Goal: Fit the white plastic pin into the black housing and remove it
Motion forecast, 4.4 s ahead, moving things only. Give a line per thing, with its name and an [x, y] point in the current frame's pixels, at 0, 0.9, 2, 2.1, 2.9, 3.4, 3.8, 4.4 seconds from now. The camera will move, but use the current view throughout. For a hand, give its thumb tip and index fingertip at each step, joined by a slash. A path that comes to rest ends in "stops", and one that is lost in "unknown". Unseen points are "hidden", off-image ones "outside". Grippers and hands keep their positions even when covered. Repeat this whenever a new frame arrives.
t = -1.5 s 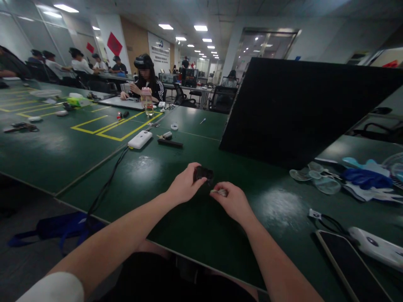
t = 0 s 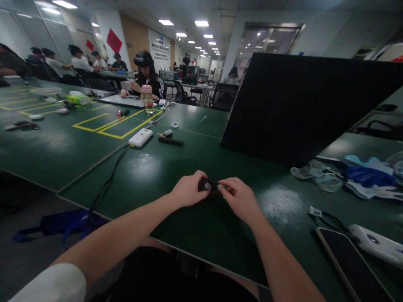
black plastic housing: [207, 185] [201, 173] [206, 184] [205, 183] [186, 176] [144, 167] [155, 159] [233, 191]
white plastic pin: [222, 187] [226, 190] [218, 186] [216, 186] [197, 176] [153, 168] [159, 168] hidden
small white round gear: [208, 186] [200, 173] [208, 185] [208, 185] [189, 177] [168, 179] [152, 180] hidden
left hand: [208, 191]/[207, 179] [201, 176]/[196, 166] [209, 191]/[208, 178] [209, 191]/[208, 179] [190, 181]/[188, 169] [141, 172]/[152, 161] [158, 156]/[150, 151] [239, 200]/[236, 184]
right hand: [221, 188]/[218, 181] [223, 193]/[221, 182] [217, 189]/[215, 184] [217, 188]/[214, 184] [251, 171]/[238, 175] [247, 171]/[234, 175] [247, 172]/[235, 174] [264, 173]/[246, 177]

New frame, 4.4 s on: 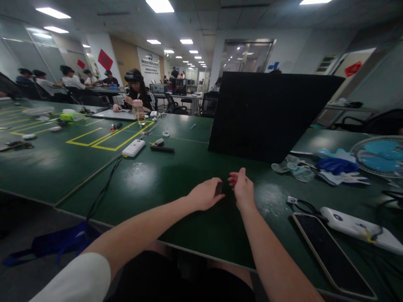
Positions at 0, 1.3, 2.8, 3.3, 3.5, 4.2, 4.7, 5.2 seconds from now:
black plastic housing: [220, 188] [193, 185] [192, 185] [192, 186] [179, 179] [133, 164] [167, 166] [221, 184]
white plastic pin: hidden hidden [204, 186] [203, 187] [191, 180] [149, 173] hidden hidden
small white round gear: hidden [198, 187] [197, 187] [196, 188] [184, 181] hidden hidden hidden
left hand: [225, 196]/[222, 182] [196, 192]/[196, 181] [196, 192]/[194, 181] [196, 192]/[194, 181] [182, 185]/[181, 173] [135, 168]/[136, 159] [169, 169]/[165, 162] [221, 187]/[218, 177]
right hand: [244, 170]/[231, 175] [201, 190]/[195, 188] [201, 186]/[199, 181] [251, 172]/[231, 172] [250, 171]/[230, 172] [242, 169]/[224, 174] [252, 169]/[231, 172] [264, 170]/[241, 172]

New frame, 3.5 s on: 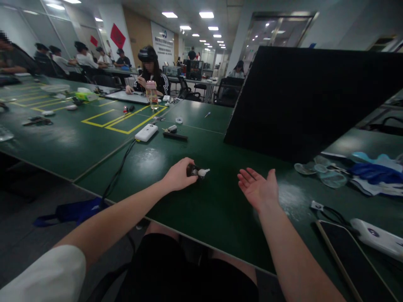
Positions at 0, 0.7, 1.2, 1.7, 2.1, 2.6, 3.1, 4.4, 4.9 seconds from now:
black plastic housing: [192, 170] [145, 150] [179, 155] [237, 179] [198, 159] [206, 176] stops
white plastic pin: [203, 172] [161, 161] hidden hidden hidden hidden hidden [216, 181] [217, 182]
small white round gear: [195, 172] hidden hidden hidden [217, 183] [211, 179] stops
left hand: [195, 177]/[194, 164] [146, 154]/[148, 145] [181, 158]/[177, 150] [237, 183]/[233, 172] [199, 164]/[196, 153] [209, 184]/[210, 173] stops
right hand: [273, 169]/[248, 168] [264, 166]/[241, 169] [276, 167]/[250, 168] [292, 170]/[261, 169] [216, 185]/[216, 180] [217, 179]/[213, 177] [226, 174]/[229, 169] [217, 182]/[217, 183] [280, 169]/[253, 174]

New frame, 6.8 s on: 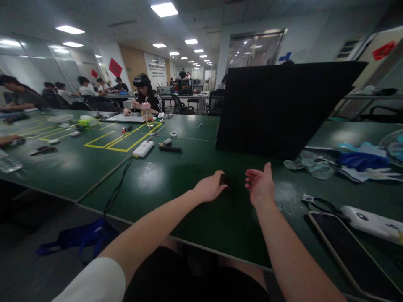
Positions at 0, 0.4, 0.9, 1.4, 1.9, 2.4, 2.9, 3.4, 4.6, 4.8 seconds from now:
black plastic housing: [224, 180] [215, 161] [197, 173] [201, 182] [200, 180] [203, 183] [202, 182] [201, 181] [163, 170] [161, 165]
white plastic pin: [158, 170] [158, 170] [181, 176] [208, 183] [239, 191] [215, 186] [213, 184] [213, 183] [169, 169] [158, 173]
small white round gear: hidden [214, 188] [215, 185] [202, 182] [200, 179] [202, 182] [203, 182] [203, 181] hidden hidden
left hand: [224, 185]/[222, 173] [215, 166]/[211, 154] [197, 178]/[196, 167] [205, 189]/[205, 176] [201, 184]/[201, 173] [203, 187]/[204, 176] [204, 188]/[204, 176] [204, 186]/[203, 175] [164, 175]/[165, 164] [152, 176]/[160, 169]
right hand: [268, 164]/[248, 171] [246, 166]/[238, 171] [213, 186]/[213, 184] [208, 182]/[205, 179] [230, 192]/[239, 190] [208, 190]/[211, 181] [212, 184]/[213, 183] [214, 184]/[214, 182] [237, 168]/[230, 175] [237, 169]/[230, 176]

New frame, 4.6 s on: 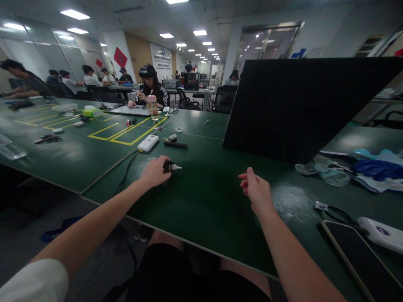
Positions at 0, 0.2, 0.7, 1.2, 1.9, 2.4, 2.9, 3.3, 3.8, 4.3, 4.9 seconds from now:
black plastic housing: [169, 167] [167, 162] [164, 152] [214, 174] [200, 168] [210, 179] [212, 184] [206, 173] [209, 180] [211, 183] [209, 183]
white plastic pin: [176, 167] [165, 171] [223, 200] [223, 200] [223, 200] [223, 200] [223, 200] [227, 201] [240, 177] [228, 178] [219, 184]
small white round gear: hidden hidden hidden hidden [234, 190] [224, 182] [215, 185] [208, 173] [210, 179] [212, 184] [211, 185]
left hand: [170, 173]/[172, 161] [158, 172]/[167, 166] [166, 153]/[159, 147] [217, 179]/[213, 169] [202, 170]/[198, 161] [212, 183]/[210, 172] [216, 190]/[215, 177] [208, 175]/[204, 168] [210, 183]/[208, 172] [211, 188]/[209, 178] [213, 190]/[212, 179]
right hand: [249, 171]/[240, 177] [248, 171]/[240, 178] [248, 171]/[241, 178] [259, 170]/[247, 176] [233, 192]/[234, 189] [226, 183]/[227, 183] [223, 191]/[217, 189] [229, 204]/[222, 200] [240, 174]/[240, 173] [230, 177]/[230, 174] [220, 185]/[222, 185]

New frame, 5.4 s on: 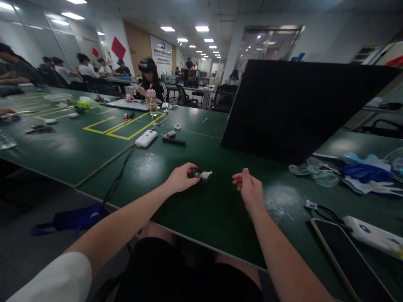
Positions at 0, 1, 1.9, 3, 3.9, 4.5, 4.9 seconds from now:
black plastic housing: [195, 174] hidden [196, 156] [198, 175] [198, 176] stops
white plastic pin: [205, 175] hidden [211, 182] [211, 182] [218, 180] [213, 179] [216, 177]
right hand: [244, 169]/[233, 177] [237, 171]/[229, 181] [212, 181]/[218, 174] [208, 177]/[204, 174] [219, 187]/[219, 182] [210, 181]/[211, 181] [216, 181]/[216, 179]

